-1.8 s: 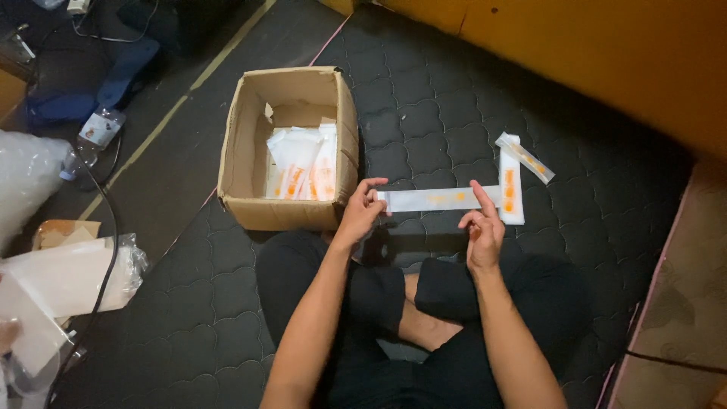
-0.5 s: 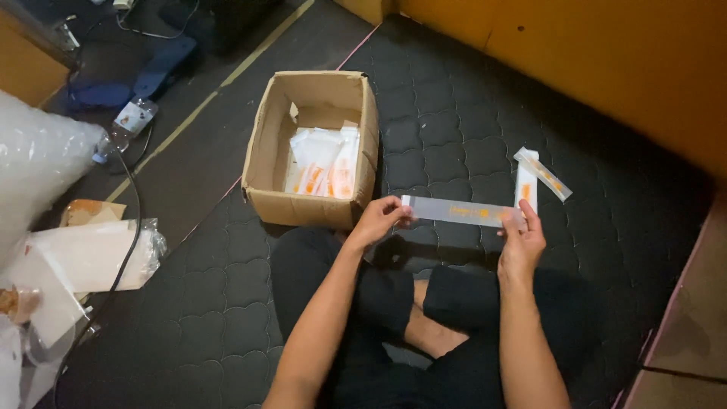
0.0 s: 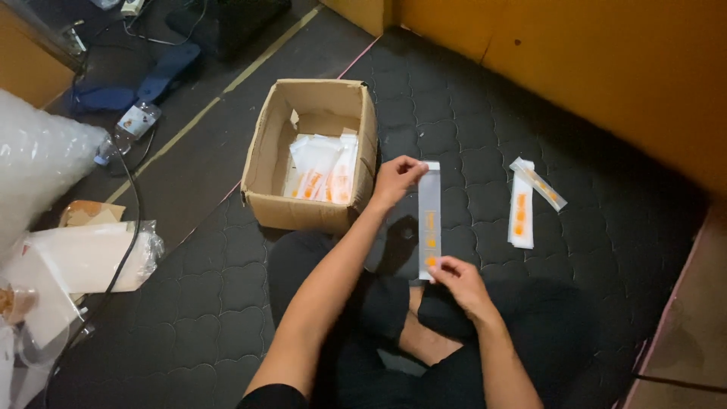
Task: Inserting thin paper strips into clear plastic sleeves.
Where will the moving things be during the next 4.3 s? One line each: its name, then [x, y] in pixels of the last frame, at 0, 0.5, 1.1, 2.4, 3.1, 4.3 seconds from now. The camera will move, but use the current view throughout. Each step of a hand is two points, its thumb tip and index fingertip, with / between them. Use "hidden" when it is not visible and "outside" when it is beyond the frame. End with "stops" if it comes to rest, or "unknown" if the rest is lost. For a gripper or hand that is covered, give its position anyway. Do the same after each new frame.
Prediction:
clear plastic sleeve with orange print: [429, 220] [432, 217] [433, 216] [510, 199] [508, 213] [519, 214]
left hand: [428, 166]/[423, 165] [430, 165]/[427, 165] [433, 164]/[431, 165] [500, 158]/[499, 151] [497, 180]/[493, 175] [519, 188]/[517, 186]
right hand: [429, 271]/[429, 263] [430, 268]/[430, 260] [431, 267]/[429, 261] [518, 241]/[528, 236] [522, 244]/[518, 243] [515, 240]/[523, 239]

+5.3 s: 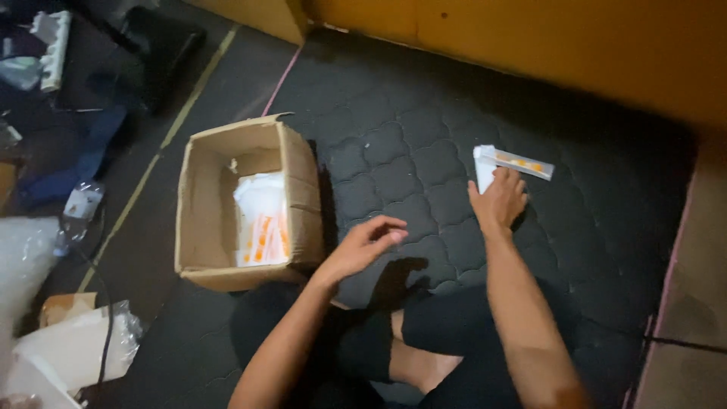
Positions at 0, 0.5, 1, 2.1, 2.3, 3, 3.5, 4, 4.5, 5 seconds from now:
clear plastic sleeve with orange print: [486, 176] [489, 196] stops
clear plastic sleeve with orange print: hidden hidden hidden [254, 185] [246, 184] [385, 266] [396, 256] [397, 268] [392, 245] [386, 248]
left hand: [401, 236]/[407, 224] [248, 177]/[246, 174] [268, 215]/[255, 203] [261, 189]/[263, 189] [250, 184]/[255, 185] [394, 274]/[397, 275] [402, 266]/[405, 266] [396, 236]/[398, 243] [388, 213]/[391, 216] [386, 217]/[389, 218]
right hand: [472, 185]/[496, 176] [289, 218]/[287, 214] [280, 233]/[292, 223] [259, 200]/[275, 191] [255, 197]/[260, 191] [382, 247]/[384, 240] [382, 253]/[388, 251] [384, 267]/[388, 267] [386, 298]/[391, 303] [370, 303]/[378, 312]

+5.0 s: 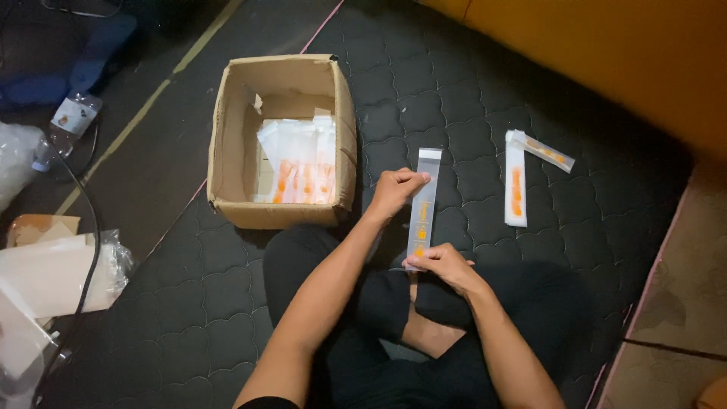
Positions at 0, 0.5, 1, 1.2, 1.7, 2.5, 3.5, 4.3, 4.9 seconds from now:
clear plastic sleeve with orange print: [424, 209] [422, 209] [436, 200] [442, 201] [441, 201] [436, 202] [455, 212] [432, 223] [417, 210]
left hand: [428, 178]/[429, 181] [425, 177]/[426, 182] [400, 183]/[397, 185] [401, 203]/[400, 205] [403, 203]/[404, 205] [401, 203]/[401, 204] [424, 223]/[424, 220] [431, 184]/[430, 189] [416, 170]/[415, 174]
right hand: [401, 259]/[407, 270] [401, 259]/[406, 270] [478, 225]/[471, 227] [495, 201]/[494, 203] [481, 206]/[479, 213] [487, 204]/[485, 204] [460, 213]/[461, 211] [427, 237]/[430, 229] [416, 257]/[414, 255]

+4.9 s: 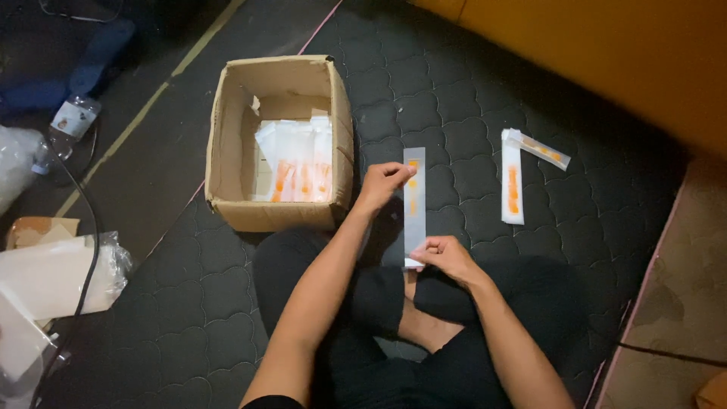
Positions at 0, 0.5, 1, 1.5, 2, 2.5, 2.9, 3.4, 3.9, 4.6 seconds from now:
clear plastic sleeve with orange print: [415, 208] [416, 214] [416, 211] [430, 202] [429, 211] [455, 227] [440, 215] [433, 210] [431, 209] [429, 223]
left hand: [413, 169]/[413, 173] [419, 178]/[418, 180] [416, 174]/[414, 174] [390, 191]/[391, 194] [378, 212]/[385, 218] [405, 225]/[409, 230] [393, 216]/[397, 221] [384, 213]/[390, 215] [387, 216]/[391, 216] [427, 273]/[425, 271]
right hand: [414, 255]/[412, 253] [409, 260]/[409, 259] [415, 257]/[415, 257] [474, 214]/[479, 222] [478, 208]/[481, 215] [422, 223]/[421, 230] [464, 208]/[464, 216] [458, 211]/[459, 214] [458, 209]/[458, 212] [433, 196]/[435, 195]

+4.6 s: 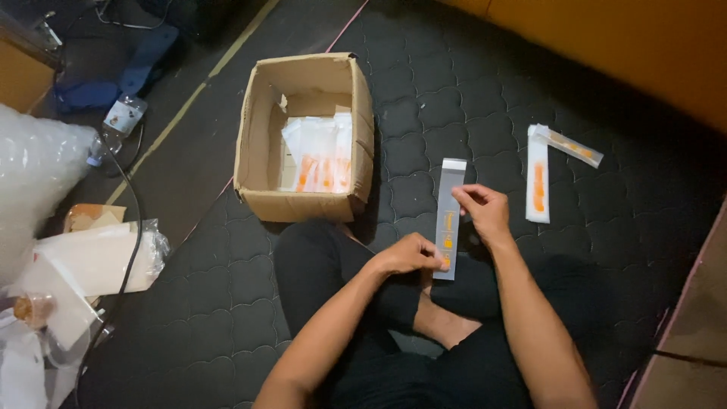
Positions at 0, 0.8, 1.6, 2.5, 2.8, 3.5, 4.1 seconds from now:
left hand: [445, 268]/[443, 267] [443, 271]/[442, 270] [440, 270]/[453, 262] [439, 252]/[456, 235] [443, 241]/[451, 243] [455, 186]/[454, 186] [444, 170]/[443, 179]
right hand: [453, 191]/[455, 190] [453, 194]/[454, 192] [454, 195]/[453, 194] [459, 194]/[456, 185] [468, 190]/[458, 172] [449, 195]/[442, 201] [437, 253]/[438, 269]

